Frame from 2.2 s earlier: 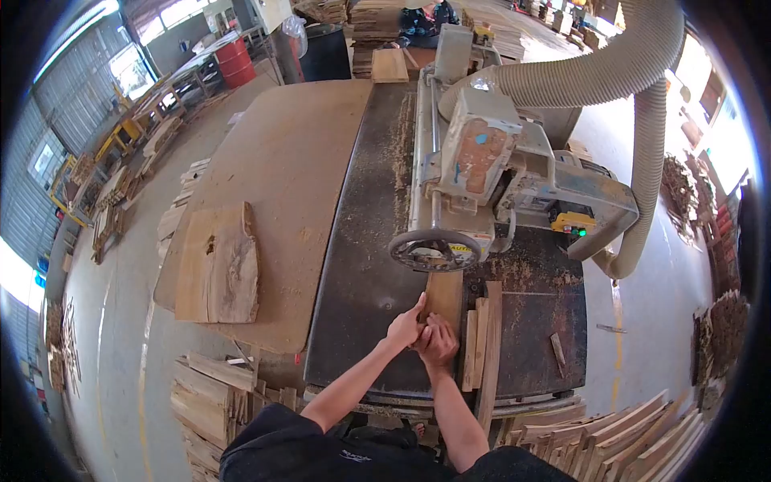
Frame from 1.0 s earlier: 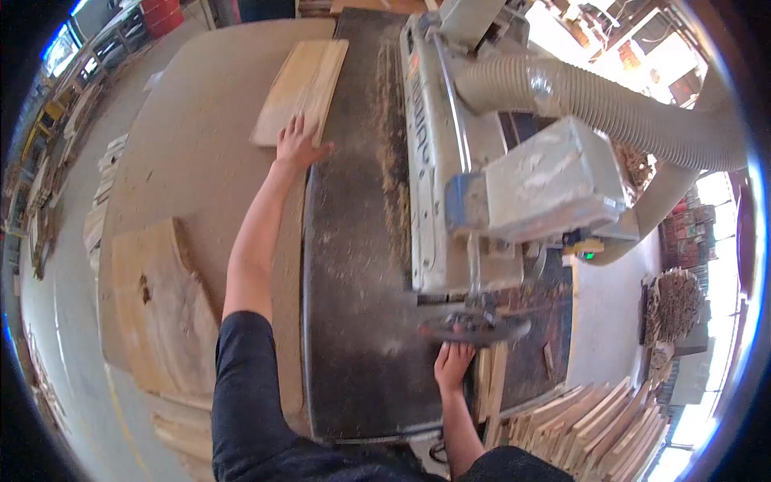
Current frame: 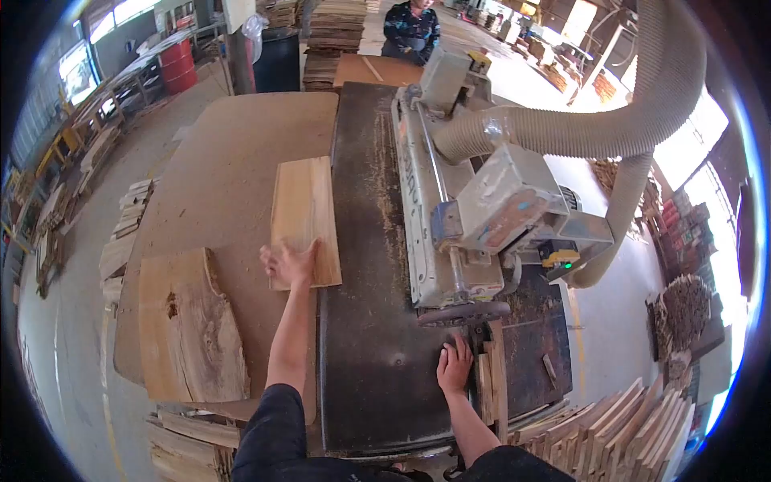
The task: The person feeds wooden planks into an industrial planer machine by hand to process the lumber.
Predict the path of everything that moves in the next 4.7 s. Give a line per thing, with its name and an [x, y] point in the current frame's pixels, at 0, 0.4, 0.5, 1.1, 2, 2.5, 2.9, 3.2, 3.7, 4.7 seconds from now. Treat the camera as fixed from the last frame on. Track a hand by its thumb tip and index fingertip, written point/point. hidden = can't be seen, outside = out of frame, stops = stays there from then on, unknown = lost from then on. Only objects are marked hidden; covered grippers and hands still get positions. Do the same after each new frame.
smooth light wooden board: [305, 221] [359, 294] [372, 327] outside outside outside outside outside outside [481, 418]
left hand: [321, 243]/[284, 234] [326, 299]/[288, 295] [331, 319]/[296, 313] [392, 472]/[356, 463] [383, 477]/[402, 471] outside/[383, 473] [429, 461]/[404, 450] [424, 438]/[398, 429] [427, 430]/[399, 424] [421, 392]/[395, 382]
right hand: [443, 350]/[446, 344] [447, 351]/[450, 343] [448, 350]/[452, 342] [438, 460]/[443, 445] outside outside [467, 475]/[443, 476] [444, 466]/[447, 455] [440, 446]/[453, 432] [447, 408]/[450, 400]

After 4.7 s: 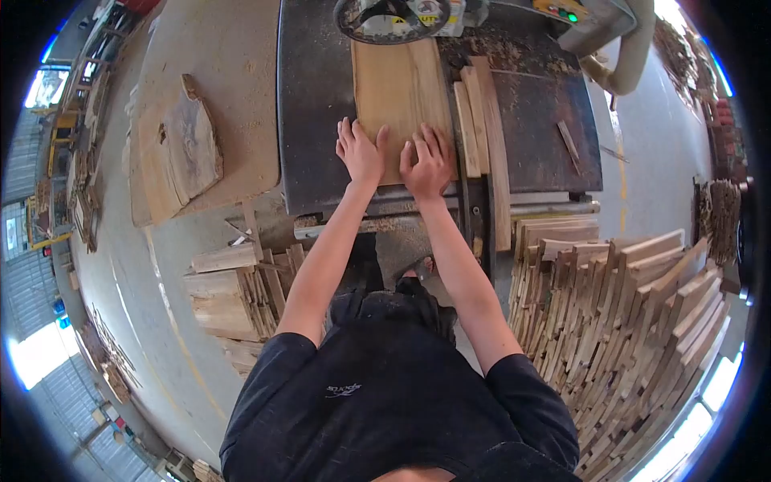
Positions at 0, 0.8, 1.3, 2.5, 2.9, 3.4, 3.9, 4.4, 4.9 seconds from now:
smooth light wooden board: [401, 102] [387, 69] outside stops
wide knotty live-edge slab: [176, 149] [176, 149] [176, 149] [125, 149] [188, 90] [320, 159] [307, 170] [282, 157] [269, 155]
left hand: [384, 130]/[353, 121] [366, 130]/[356, 111] [161, 166]/[149, 170] [73, 189]/[95, 179] [233, 182]/[201, 171] [273, 236]/[244, 231] [247, 234]/[245, 229] [232, 139]/[205, 140] [250, 175]/[245, 164]
right hand: [411, 143]/[417, 136] [398, 61]/[401, 63] [410, 116]/[420, 110] [99, 189]/[95, 152] [170, 91]/[189, 76] [387, 227]/[392, 223] [380, 207]/[380, 212] [332, 180]/[363, 179] [381, 207]/[398, 213]

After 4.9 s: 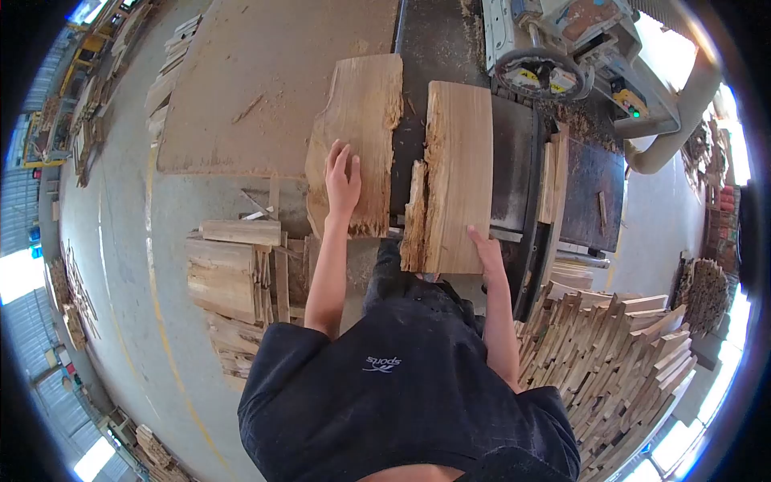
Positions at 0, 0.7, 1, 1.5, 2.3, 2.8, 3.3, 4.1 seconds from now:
wide knotty live-edge slab: [358, 142] [352, 139] [303, 119] [295, 115] stops
plank with a jagged splintered edge: [453, 177] [466, 196] [469, 199] [473, 210] [479, 228] [515, 219] [543, 189] [506, 106]
left hand: [353, 158]/[346, 145] [315, 197]/[321, 205] [253, 170]/[259, 178] [417, 221]/[408, 218] [430, 222]/[412, 223] [455, 210]/[441, 207] [478, 180]/[465, 177] [470, 110]/[456, 94]
right hand: [469, 228]/[470, 234] [467, 237]/[471, 235] [467, 239]/[471, 237] [466, 238]/[467, 235] [481, 256]/[473, 250] [489, 269]/[478, 265] [509, 246]/[491, 258] [522, 153]/[512, 165]

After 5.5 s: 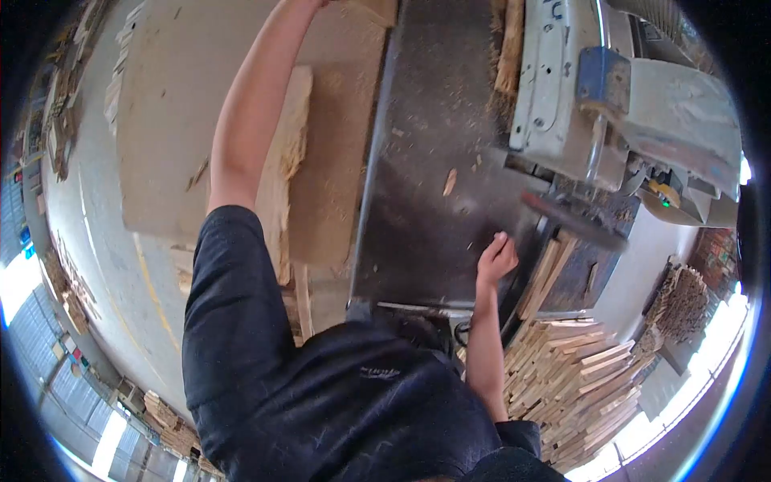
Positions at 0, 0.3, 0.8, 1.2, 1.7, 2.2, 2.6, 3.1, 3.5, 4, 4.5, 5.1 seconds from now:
smooth light wooden board: [367, 10] [373, 105] [368, 269] [411, 278] [379, 317] [444, 299] [497, 293] [511, 268] [519, 252] [523, 235] [523, 213] [534, 180]
plank with a jagged splintered edge: [511, 48] [511, 48] [511, 48] [511, 48] [511, 48] [511, 48] [511, 48] [511, 48] [511, 48] [511, 48] [511, 48] [420, 192]
left hand: outside [357, 142]/[344, 105] [374, 325]/[343, 284] [377, 310]/[376, 300] [396, 329]/[417, 341] [420, 331]/[395, 311] [475, 324]/[452, 301] [490, 296]/[468, 278] [500, 274]/[475, 252] [502, 245]/[477, 222] [467, 121]/[426, 87] [443, 217]/[398, 187]
right hand: [502, 232]/[498, 238] [436, 202]/[431, 193] [462, 303]/[433, 301] [444, 373]/[434, 359] [438, 396]/[431, 379] [438, 342]/[436, 324] [480, 335]/[475, 324] [490, 305]/[468, 309] [500, 289]/[479, 300] [509, 273]/[493, 286] [531, 240]/[513, 252] [537, 213]/[524, 215]

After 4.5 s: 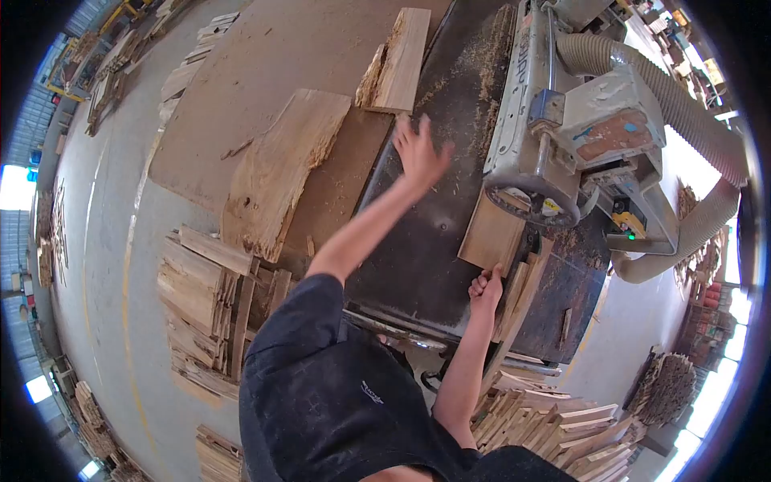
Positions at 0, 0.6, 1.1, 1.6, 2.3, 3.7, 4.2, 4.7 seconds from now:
smooth light wooden board: [493, 233] [502, 206] hidden hidden hidden hidden hidden hidden
plank with a jagged splintered edge: [396, 61] [410, 164] [433, 314] [433, 320] [401, 282] [384, 306] [384, 306] [419, 297]
left hand: [450, 146]/[425, 116] [424, 217]/[393, 181] [392, 343]/[386, 319] [408, 337]/[419, 349] [366, 328]/[377, 331] [294, 346]/[291, 343] [300, 400]/[300, 389] [388, 382]/[378, 361]
right hand: [502, 265]/[485, 274] [506, 236]/[495, 239] [424, 365]/[422, 363] [424, 406]/[415, 403] [420, 383]/[416, 380] [415, 401]/[412, 399] [406, 423]/[404, 420] [396, 398]/[405, 376]

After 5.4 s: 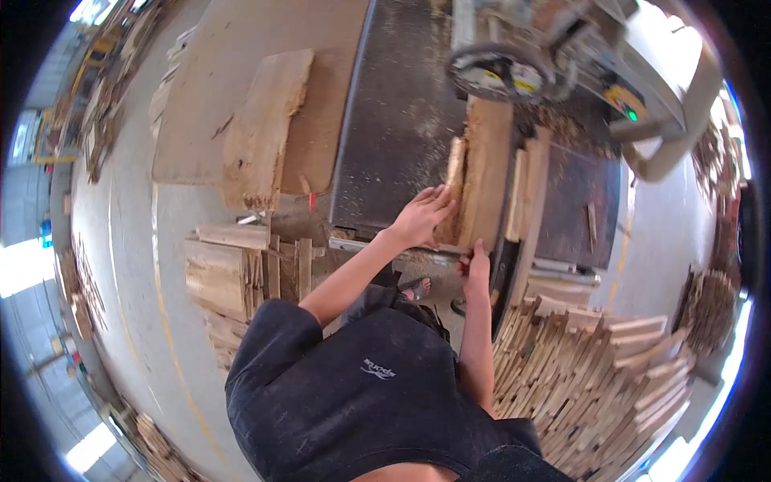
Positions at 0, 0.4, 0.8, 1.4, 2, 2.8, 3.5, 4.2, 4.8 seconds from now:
wide knotty live-edge slab: [265, 129] [265, 129] [265, 129] [270, 147] [278, 135] [361, 256] [338, 258] [339, 223] [419, 202]
plank with a jagged splintered edge: [479, 175] [484, 144] [491, 125] hidden hidden hidden hidden hidden hidden
left hand: [436, 244]/[452, 199] [440, 183]/[450, 137] [237, 149]/[212, 155] [249, 171]/[231, 175] [254, 169]/[233, 178] [337, 304]/[324, 294] [364, 299]/[391, 306] [363, 268]/[395, 275] [382, 248]/[363, 229]
right hand: [480, 239]/[467, 255] [496, 180]/[483, 195] [497, 142]/[483, 158] [328, 274]/[325, 261] [308, 260]/[305, 245] [412, 311]/[401, 299] [354, 371]/[352, 355] [390, 321]/[387, 308] [435, 273]/[429, 271]

